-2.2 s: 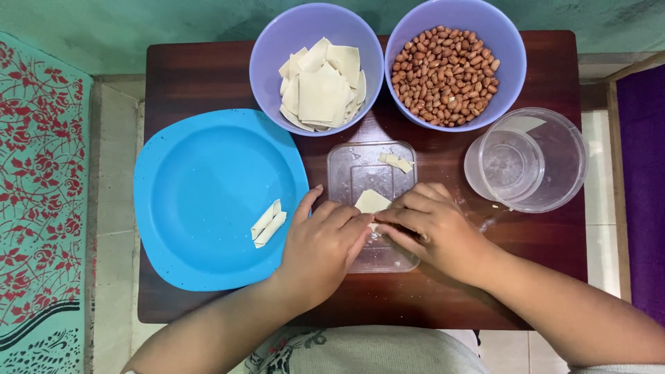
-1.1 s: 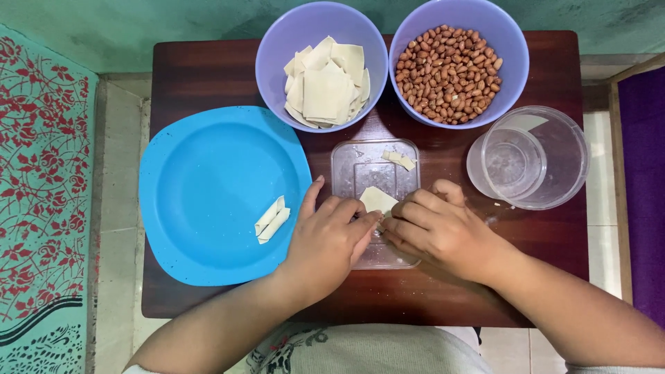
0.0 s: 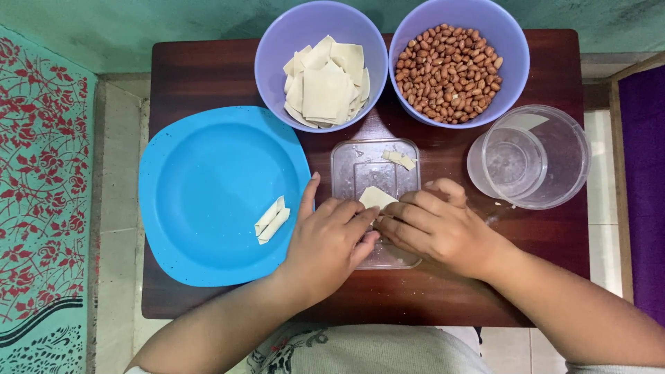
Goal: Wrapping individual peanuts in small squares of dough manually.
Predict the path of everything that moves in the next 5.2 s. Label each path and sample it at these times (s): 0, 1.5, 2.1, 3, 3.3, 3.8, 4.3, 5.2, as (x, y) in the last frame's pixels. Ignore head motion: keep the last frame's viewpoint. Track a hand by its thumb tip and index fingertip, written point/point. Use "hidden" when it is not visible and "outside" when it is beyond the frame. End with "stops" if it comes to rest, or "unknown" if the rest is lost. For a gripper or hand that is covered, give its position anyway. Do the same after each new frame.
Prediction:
left hand: (376, 231)/(375, 212) (377, 228)/(369, 224) (376, 224)/(369, 221) (371, 222)/(368, 223) (371, 224)/(368, 223) (372, 222)/(372, 216) (374, 223)/(370, 219) (377, 215)/(367, 210)
right hand: (383, 226)/(386, 225) (383, 229)/(394, 232) (390, 217)/(385, 200) (383, 215)/(382, 209) (383, 223)/(386, 218) (386, 226)/(389, 222) (386, 224)/(388, 217) (387, 218)/(386, 208)

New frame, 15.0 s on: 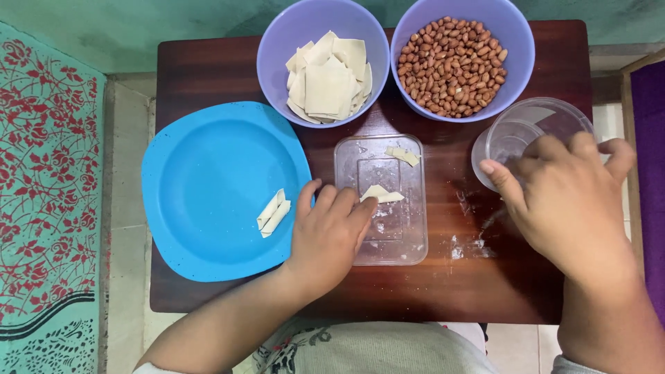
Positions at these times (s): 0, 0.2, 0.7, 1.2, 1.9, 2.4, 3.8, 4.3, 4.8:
pale dough square: (381, 195) (379, 196) (366, 197) (367, 196) (374, 193) hidden (384, 207) stops
left hand: (365, 214)/(372, 201) (365, 216)/(372, 200) (360, 205)/(371, 201) (362, 209)/(373, 200) (369, 199)/(363, 202) (365, 199)/(369, 191) (382, 215)/(383, 196) (383, 214)/(381, 196) (384, 216)/(387, 197)
right hand: (484, 169)/(522, 190) (512, 150)/(509, 147) (395, 211)/(372, 193) (391, 210)/(373, 192) (379, 200)/(386, 199) (377, 198)/(379, 190) (390, 214)/(384, 204) (391, 216)/(388, 199) (393, 214)/(393, 203)

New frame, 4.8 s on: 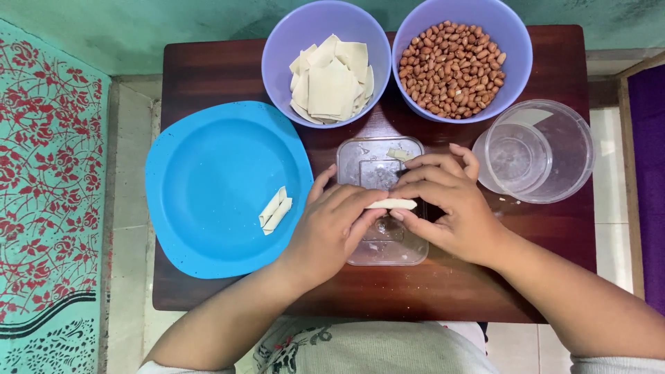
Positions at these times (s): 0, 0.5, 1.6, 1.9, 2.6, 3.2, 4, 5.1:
pale dough square: (390, 204) (385, 206) (385, 209) (381, 215) (291, 220) (256, 201) (264, 208) (268, 206)
left hand: (384, 212)/(387, 194) (385, 214)/(383, 199) (387, 218)/(381, 204) (377, 223)/(376, 210) (295, 226)/(296, 216) (256, 207)/(251, 202) (253, 214)/(253, 209) (257, 203)/(252, 197)
right hand: (393, 210)/(393, 200) (392, 212)/(391, 200) (392, 216)/(391, 206) (389, 219)/(386, 208) (302, 221)/(298, 213) (266, 199)/(267, 195) (271, 196)/(269, 194) (274, 184)/(271, 182)

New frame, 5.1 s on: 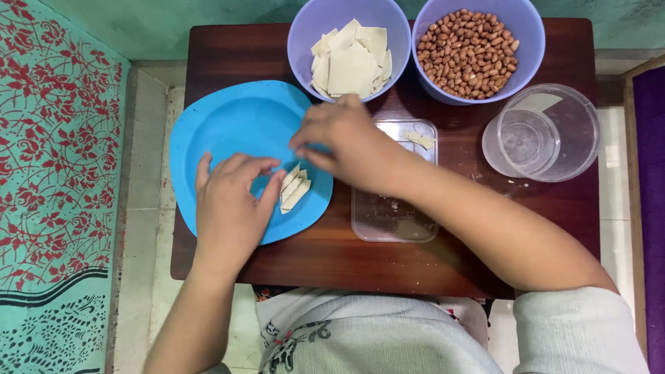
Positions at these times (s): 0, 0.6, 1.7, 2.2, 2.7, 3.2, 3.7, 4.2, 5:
pale dough square: (348, 72) (348, 63) (364, 81) (409, 191) (411, 169) (402, 183) (403, 181) (401, 177) (406, 160)
left hand: (282, 171)/(277, 167) (344, 84)/(330, 65) (361, 89)/(371, 54) (396, 190)/(396, 145) (397, 177)/(392, 133) (394, 171)/(396, 158) (394, 176)/(392, 160) (395, 175)/(394, 157) (390, 174)/(391, 160)
right hand: (300, 154)/(297, 152) (362, 74)/(371, 72) (365, 88)/(369, 61) (422, 195)/(401, 154) (423, 171)/(423, 124) (411, 173)/(408, 159) (415, 165)/(410, 153) (410, 177)/(405, 163) (415, 177)/(414, 165)

